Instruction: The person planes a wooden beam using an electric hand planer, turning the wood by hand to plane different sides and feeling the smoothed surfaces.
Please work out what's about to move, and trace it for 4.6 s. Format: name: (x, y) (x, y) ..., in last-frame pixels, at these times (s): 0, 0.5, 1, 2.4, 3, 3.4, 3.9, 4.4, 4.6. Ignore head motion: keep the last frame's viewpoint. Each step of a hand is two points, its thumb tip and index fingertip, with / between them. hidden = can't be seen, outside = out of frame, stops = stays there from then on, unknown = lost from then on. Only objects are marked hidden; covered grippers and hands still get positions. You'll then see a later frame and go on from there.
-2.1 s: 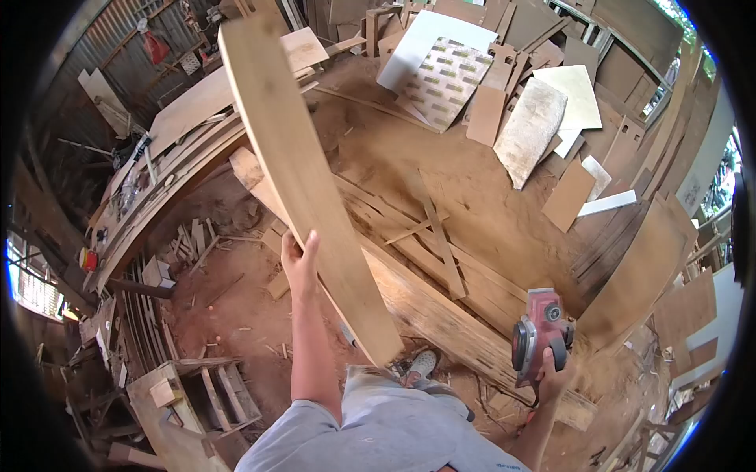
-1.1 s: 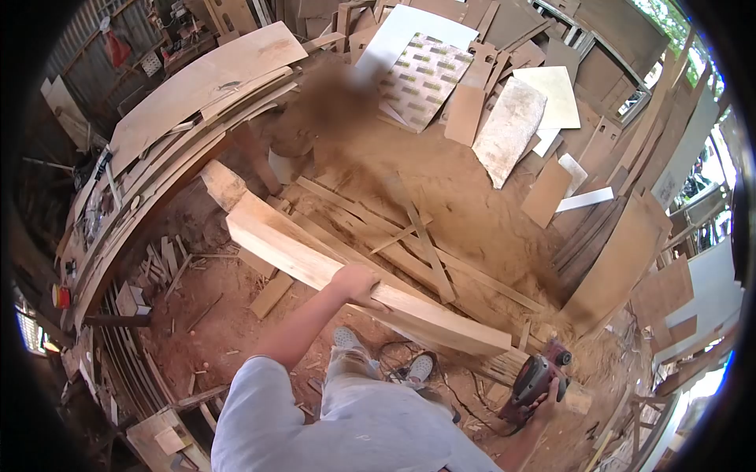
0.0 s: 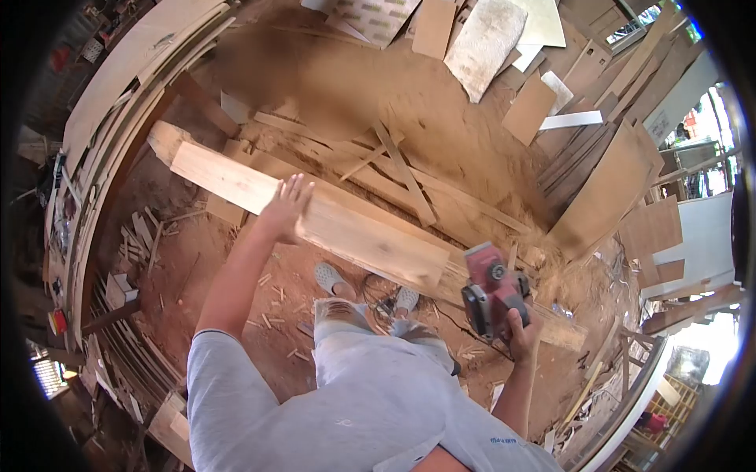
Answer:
red electric hand planer: (494, 291) (472, 296) (439, 282) (334, 247) (283, 225) (249, 211) (204, 192) (175, 175) (167, 172)
short pale wooden plank: (310, 216) (313, 217) (302, 206) (269, 195) (269, 195) (269, 195) (269, 195) (265, 201) (257, 197)
left hand: (307, 235)/(309, 186) (387, 261)/(364, 230) (359, 265)/(330, 247) (382, 325)/(373, 318) (259, 300)/(258, 299) (258, 263)/(266, 271) (284, 225)/(280, 247) (237, 194)/(239, 215) (232, 190)/(233, 208)
right hand: (512, 309)/(508, 316) (485, 310)/(490, 308) (454, 291)/(459, 291) (339, 247)/(356, 251) (285, 220)/(305, 226) (246, 204)/(265, 208) (201, 182)/(220, 188) (168, 163)/(184, 166) (158, 159)/(174, 163)

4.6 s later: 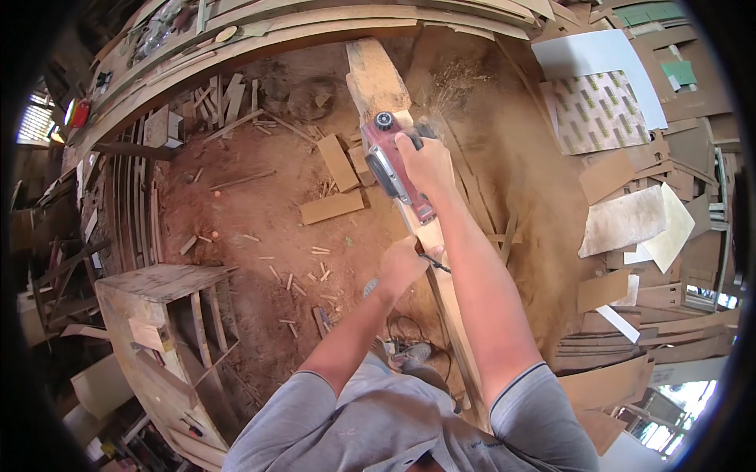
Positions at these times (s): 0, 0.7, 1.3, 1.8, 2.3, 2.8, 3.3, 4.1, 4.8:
red electric hand planer: (393, 159) (376, 115) (560, 310) (541, 448) (512, 436) (506, 425) (507, 402) (488, 306) (457, 221)
short pale wooden plank: (436, 251) (429, 237) (466, 291) (485, 336) (491, 367) (401, 229) (401, 229) (401, 229) (416, 257)
left hand: (440, 248)/(417, 254) (435, 253)/(419, 253) (433, 320)/(417, 317) (482, 391)/(511, 381) (467, 412)/(484, 401) (460, 433)/(464, 427) (462, 400)/(461, 385) (449, 305)/(445, 279) (440, 292)/(444, 274)
right hand: (400, 136)/(406, 152) (374, 83)/(382, 101) (564, 335)/(564, 332) (538, 456)/(534, 458) (517, 445)/(510, 443) (516, 430)/(508, 430) (516, 410)/(509, 411) (502, 317)/(493, 321) (476, 214)/(466, 225)

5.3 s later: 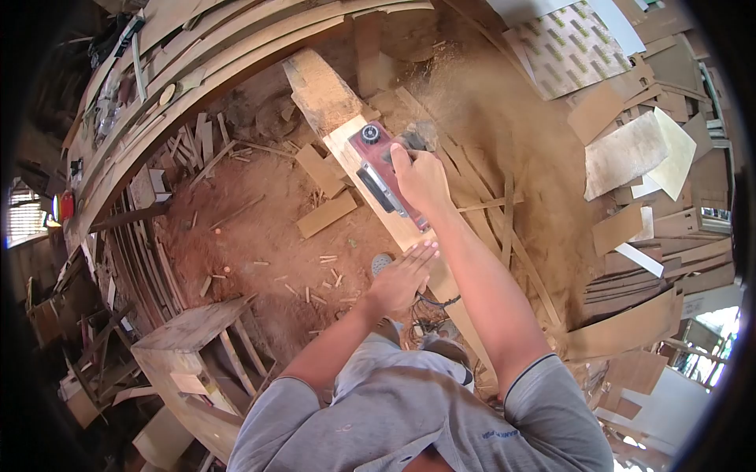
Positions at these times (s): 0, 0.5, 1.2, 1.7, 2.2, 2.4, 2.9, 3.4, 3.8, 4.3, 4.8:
red electric hand planer: (384, 169) (355, 140) (326, 121) (538, 277) (569, 375) (561, 387) (541, 400) (537, 404) (535, 400) stops
short pale wooden plank: (422, 248) (432, 253) (434, 243) (428, 246) (453, 292) (453, 292) (453, 292) (453, 292) (450, 289) (443, 285) (432, 268)
left hand: (424, 276)/(434, 252) (419, 272)/(430, 247) (418, 271)/(431, 244) (427, 326)/(433, 299) unknown
right hand: (395, 148)/(398, 163) (359, 108)/(366, 126) (319, 94)/(338, 105) (547, 298)/(548, 298) (570, 401)/(568, 397) (560, 409)/(560, 404) (549, 409)/(545, 409) (544, 411)/(543, 416) (539, 412)/(541, 416) (536, 409)/(538, 413) (542, 401)/(543, 402)

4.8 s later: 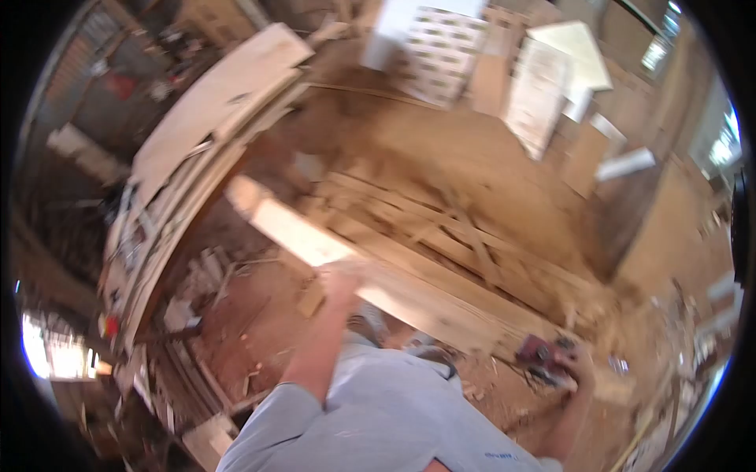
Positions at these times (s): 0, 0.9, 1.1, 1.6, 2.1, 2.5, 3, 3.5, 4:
short pale wooden plank: (369, 281) (377, 288) (378, 288) (377, 287) (365, 277) (352, 282) (326, 287) (300, 334) (251, 301)
left hand: (358, 268)/(329, 263) (330, 231)/(286, 246) (331, 231)/(287, 248) (328, 232)/(286, 242) (326, 243)/(303, 255) (298, 247)/(312, 246) (246, 262)/(265, 254) (216, 313)/(231, 304) (214, 290)/(225, 288)
right hand: (555, 357)/(563, 358) (573, 357)/(589, 382) (574, 356)/(587, 381) (534, 351)/(559, 356) (457, 347)/(479, 310) (438, 382)/(462, 339) (468, 373)/(498, 359) (384, 418)/(397, 383) (182, 322)/(200, 302)

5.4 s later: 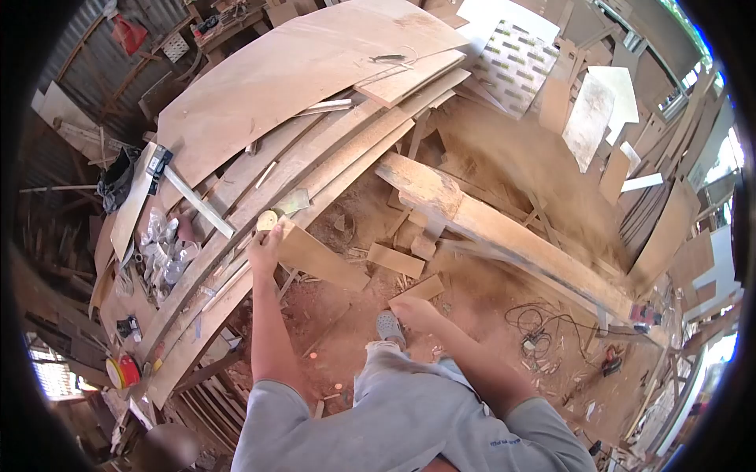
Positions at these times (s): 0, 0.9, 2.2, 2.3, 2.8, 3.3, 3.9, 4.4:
red electric hand planer: (645, 315) (645, 315) (645, 315) (644, 325) (667, 357) (632, 342) (624, 334) (624, 334)
long thick wooden beam: (505, 272) (505, 272) (505, 272) (505, 272) (505, 272) (505, 272) (621, 313) (659, 307)
left hand: (277, 226)/(276, 236) (460, 336)/(452, 333) (672, 318)/(671, 314) (677, 317)/(676, 315) (678, 341)/(677, 337) (664, 341)/(665, 341) stops
right hand: (391, 312)/(392, 305) (567, 366)/(566, 362) (661, 330)/(659, 324) (658, 335)/(657, 333) (674, 362)/(673, 363) (636, 340)/(634, 343) (625, 319)/(619, 323) (658, 312)/(655, 313)

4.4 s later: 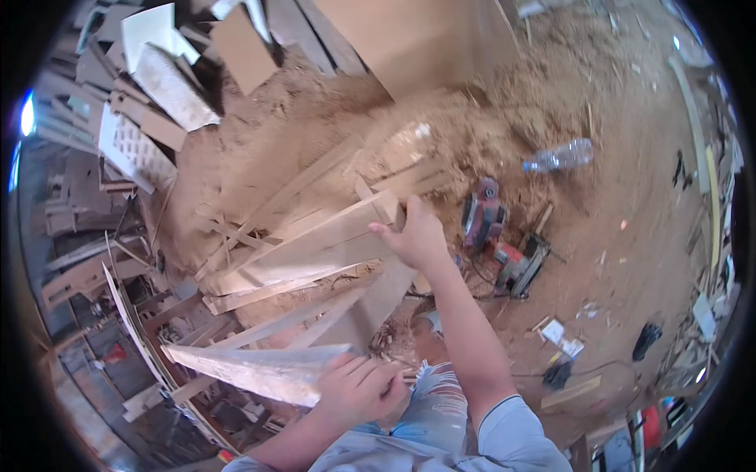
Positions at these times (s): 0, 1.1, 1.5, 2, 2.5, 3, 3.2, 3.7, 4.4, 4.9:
long thick wooden beam: (313, 248) (153, 351) (156, 377) (132, 419) (175, 427) (230, 432) (225, 419) (249, 391) (204, 425) (211, 421)
left hand: (393, 370)/(392, 374) (160, 353)/(165, 333) (172, 355)/(174, 336) (171, 375)/(175, 345) (173, 411)/(189, 383) (223, 415)/(251, 399) (221, 404)/(248, 391) (236, 390)/(237, 402) (340, 443)/(304, 389) (344, 438)/(311, 393)
right hand: (371, 225)/(403, 205) (96, 427)/(73, 404) (97, 441)/(96, 430) unknown

